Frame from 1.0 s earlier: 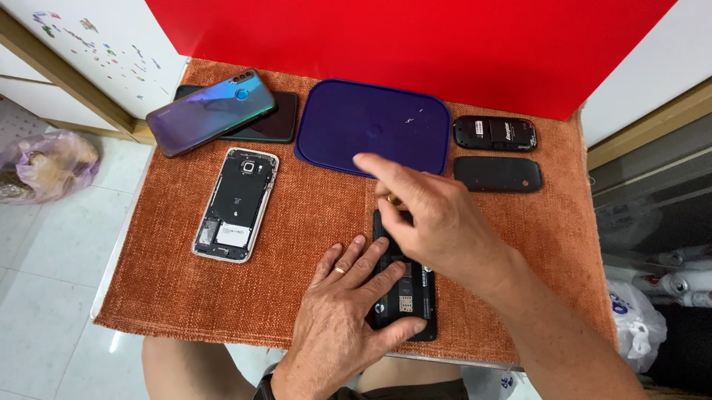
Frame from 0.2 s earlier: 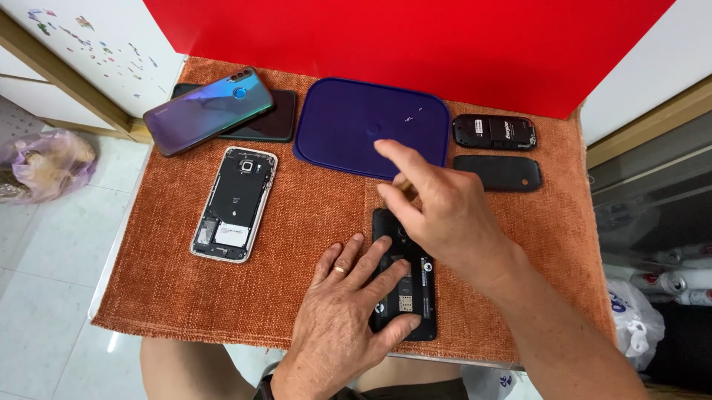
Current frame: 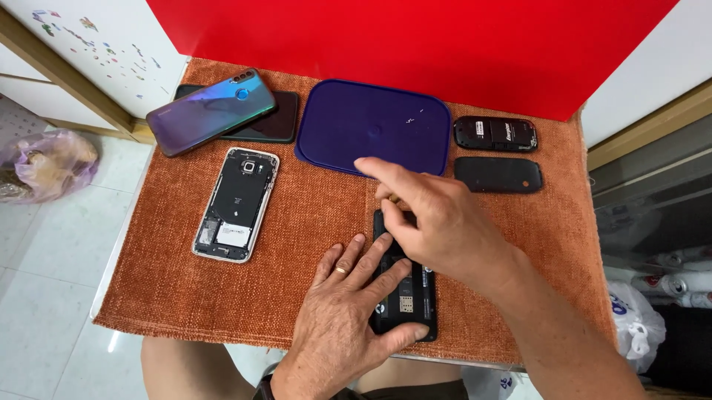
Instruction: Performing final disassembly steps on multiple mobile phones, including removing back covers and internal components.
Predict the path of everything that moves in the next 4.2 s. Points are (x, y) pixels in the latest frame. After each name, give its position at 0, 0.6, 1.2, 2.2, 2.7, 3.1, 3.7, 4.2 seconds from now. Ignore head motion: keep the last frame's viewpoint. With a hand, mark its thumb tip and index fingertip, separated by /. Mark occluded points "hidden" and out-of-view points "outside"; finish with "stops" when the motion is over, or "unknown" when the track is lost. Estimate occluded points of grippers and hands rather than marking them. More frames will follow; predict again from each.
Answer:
left hand: (425, 329)/(407, 263) (419, 322)/(411, 258) (422, 309)/(416, 273) (414, 311)/(409, 282) stops
right hand: (389, 198)/(363, 160) (377, 188)/(375, 156) (379, 189)/(367, 157) (386, 192)/(372, 153) (380, 195)/(376, 151) (385, 199)/(369, 158) (384, 194)/(376, 155) (388, 203)/(363, 161)

